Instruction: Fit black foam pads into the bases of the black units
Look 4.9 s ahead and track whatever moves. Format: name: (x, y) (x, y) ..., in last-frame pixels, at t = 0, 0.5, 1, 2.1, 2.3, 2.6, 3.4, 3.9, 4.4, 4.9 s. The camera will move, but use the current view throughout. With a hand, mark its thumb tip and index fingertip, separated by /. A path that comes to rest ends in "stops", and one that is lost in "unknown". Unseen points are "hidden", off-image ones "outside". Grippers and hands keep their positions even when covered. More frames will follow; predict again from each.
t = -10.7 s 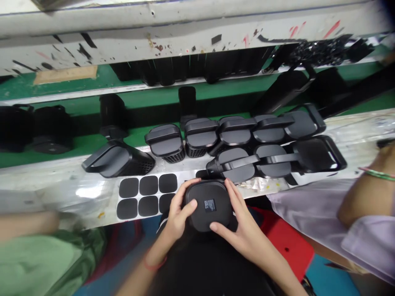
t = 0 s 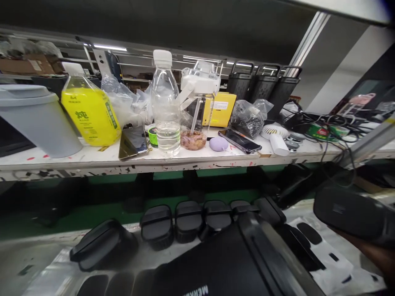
black plastic unit: hidden hidden outside (157, 275) (159, 276) (157, 276) outside outside outside outside

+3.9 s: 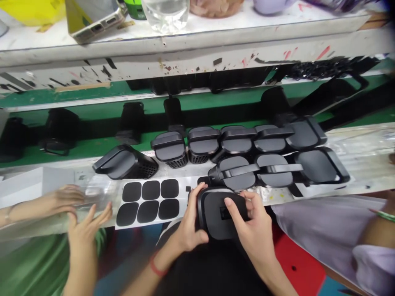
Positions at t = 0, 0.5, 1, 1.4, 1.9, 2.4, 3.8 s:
black plastic unit: (219, 213) (222, 216) (222, 216) (222, 215) (221, 214) (221, 213) (210, 222)
black foam pad: (223, 215) (225, 218) (225, 218) (224, 217) (223, 216) (223, 214) (210, 223)
left hand: (209, 237)/(203, 186) (198, 204)/(210, 192) (198, 203)/(210, 191) (198, 204)/(209, 189) (217, 235)/(210, 187) (212, 222)/(210, 187) (201, 198)/(206, 196)
right hand: (229, 199)/(236, 199) (236, 202)/(239, 203) (237, 202)/(240, 204) (236, 201)/(239, 201) (233, 199)/(237, 199) (234, 197)/(237, 197) (226, 204)/(220, 203)

